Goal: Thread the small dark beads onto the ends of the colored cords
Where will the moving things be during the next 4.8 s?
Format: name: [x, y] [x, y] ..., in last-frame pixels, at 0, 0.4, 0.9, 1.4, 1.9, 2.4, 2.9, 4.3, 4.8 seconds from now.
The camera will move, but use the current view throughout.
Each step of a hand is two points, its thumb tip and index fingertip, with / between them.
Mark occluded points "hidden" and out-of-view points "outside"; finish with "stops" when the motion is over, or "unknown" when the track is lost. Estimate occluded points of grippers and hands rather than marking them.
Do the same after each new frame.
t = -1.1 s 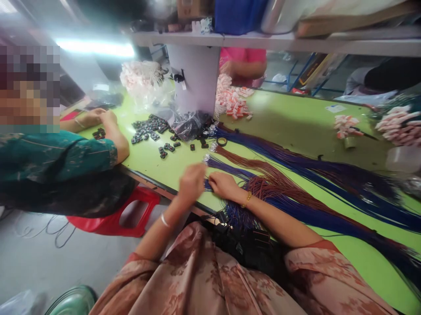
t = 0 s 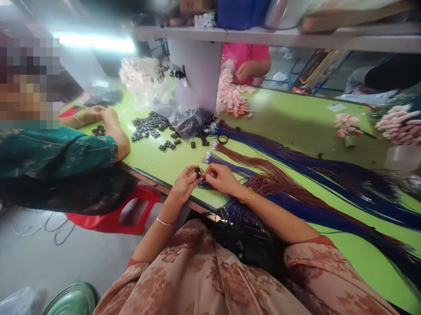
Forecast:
small black bead: [198, 171] [199, 173] [202, 177] [200, 176] [204, 174] [206, 173] [206, 173] [209, 175] [209, 172]
thin blue cord: [205, 174] [204, 175] [206, 179] [214, 179] [215, 179] [217, 179] hidden hidden hidden
thin purple cord: hidden hidden hidden hidden hidden [214, 154] [210, 171] [213, 175] [220, 173]
left hand: [199, 173]/[197, 168] [200, 175]/[198, 169] [205, 178]/[201, 174] [203, 177]/[199, 173] [206, 175]/[203, 171] [207, 175]/[204, 170] [205, 173]/[203, 168] [211, 175]/[207, 170] [211, 172]/[207, 169]
right hand: [207, 177]/[208, 179] [206, 177]/[211, 180] [207, 181]/[207, 183] [223, 161]/[223, 162] [217, 158]/[217, 158] [217, 152]/[216, 154] [213, 171]/[215, 173] [213, 176]/[214, 178] [223, 153]/[223, 154]

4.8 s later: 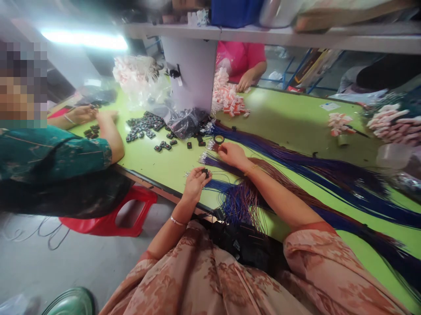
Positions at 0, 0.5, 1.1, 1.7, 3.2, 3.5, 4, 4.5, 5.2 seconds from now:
small black bead: hidden hidden hidden hidden hidden [180, 156] [173, 160] [189, 172] [196, 177]
thin brown cord: hidden [220, 146] [215, 170] [214, 173] hidden hidden hidden hidden hidden
thin blue cord: hidden hidden hidden hidden [204, 174] [206, 173] [204, 168] [196, 173] [199, 179]
right hand: [220, 153]/[219, 154] [221, 149]/[221, 151] [216, 172]/[218, 172] [216, 174]/[216, 174] [210, 180]/[211, 180] [211, 177]/[211, 178] [209, 169]/[209, 169] [200, 176]/[201, 177] [202, 181]/[202, 183]

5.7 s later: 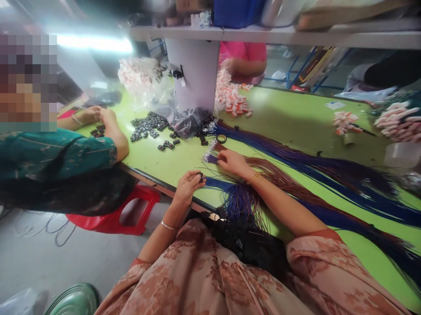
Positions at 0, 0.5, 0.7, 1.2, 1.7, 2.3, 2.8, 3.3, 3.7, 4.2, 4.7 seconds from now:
small black bead: [200, 177] [201, 176] [202, 175] [203, 174] [204, 172] [206, 173] [209, 176] [208, 173] [208, 174] [209, 172] [212, 173]
thin purple cord: hidden hidden hidden [221, 155] [209, 169] [210, 173] [212, 175] [219, 173] [220, 174] hidden hidden
thin brown cord: hidden hidden hidden hidden hidden hidden hidden hidden [214, 148] [215, 168] [215, 172]
left hand: [202, 176]/[200, 174] [202, 174]/[201, 172] [202, 173]/[201, 172] [204, 172]/[202, 170] [204, 170]/[202, 168] [207, 173]/[204, 169] [210, 172]/[206, 171] stops
right hand: [218, 163]/[218, 163] [223, 161]/[224, 161] [224, 162]/[225, 160] [223, 156]/[223, 157] [211, 171]/[213, 173] [212, 176]/[212, 177] [213, 175]/[213, 177] [219, 151]/[220, 152] [217, 151]/[216, 153] [215, 171]/[219, 174] [215, 173]/[218, 176]

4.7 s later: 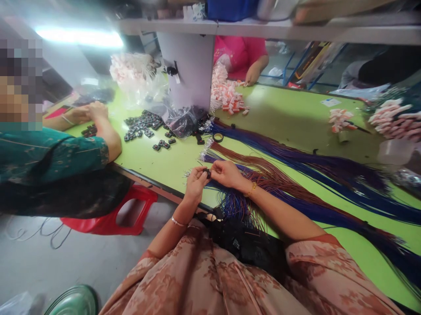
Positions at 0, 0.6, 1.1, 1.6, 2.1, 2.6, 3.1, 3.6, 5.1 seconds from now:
small black bead: hidden hidden hidden hidden [160, 158] [192, 169] [194, 171] [197, 176] [201, 169]
thin blue cord: hidden hidden hidden hidden [197, 160] [199, 171] [199, 172] [201, 178] hidden
left hand: [208, 172]/[204, 169] [209, 173]/[205, 170] [263, 226]/[270, 225] [175, 154]/[177, 146] [163, 160]/[162, 156] [192, 170]/[192, 164] [195, 173]/[195, 167] [200, 177]/[197, 172] [202, 169]/[201, 165]
right hand: [212, 173]/[215, 175] [212, 174]/[215, 178] [211, 166]/[211, 169] [206, 166]/[206, 167] [200, 163]/[200, 164] [202, 172]/[205, 175] [202, 175]/[207, 179] [202, 179]/[204, 183] [209, 172]/[214, 175]

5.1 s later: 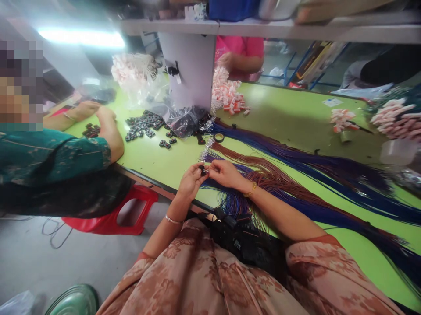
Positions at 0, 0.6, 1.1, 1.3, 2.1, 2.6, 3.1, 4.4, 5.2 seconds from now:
thin purple cord: [207, 169] [208, 171] [215, 176] [218, 174] [218, 174] hidden hidden hidden hidden
thin brown cord: hidden hidden hidden hidden [208, 150] [212, 169] [211, 172] hidden hidden
left hand: [203, 169]/[202, 165] [207, 172]/[204, 167] [208, 171]/[205, 168] [207, 170]/[205, 168] [207, 171]/[205, 168] [206, 171]/[205, 167] [209, 173]/[207, 169] [175, 152]/[180, 143] [192, 168]/[193, 162]
right hand: [210, 172]/[214, 175] [210, 174]/[213, 176] [213, 164]/[213, 167] [220, 150]/[220, 150] [210, 152]/[210, 154] [212, 170]/[216, 174] [212, 172]/[215, 176] [202, 162]/[201, 163] [202, 170]/[202, 171]

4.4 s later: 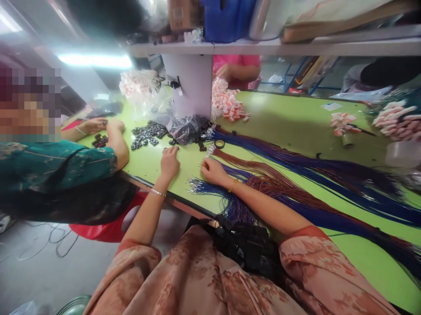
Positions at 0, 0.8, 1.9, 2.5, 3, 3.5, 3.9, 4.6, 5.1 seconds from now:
small black bead: hidden [195, 173] [201, 182] [202, 179] [201, 175] [202, 175] [203, 175] [207, 177] [208, 179]
thin blue cord: hidden [201, 174] [205, 182] [214, 184] [214, 183] hidden hidden hidden hidden
thin purple cord: hidden hidden hidden hidden [209, 162] [207, 175] [208, 175] [218, 182] [219, 181]
left hand: [178, 159]/[183, 150] [194, 174]/[195, 168] [202, 177]/[201, 176] [202, 175]/[203, 174] [201, 174]/[199, 170] [201, 174]/[200, 170] [203, 175]/[201, 172] [208, 176]/[205, 174] [208, 176]/[206, 174]
right hand: [204, 168]/[203, 169] [204, 176]/[204, 177] [206, 183]/[206, 185] [222, 164]/[222, 165] [211, 163]/[211, 164] [209, 177]/[211, 179] [208, 178]/[211, 180] [217, 164]/[217, 168] [221, 158]/[222, 159]

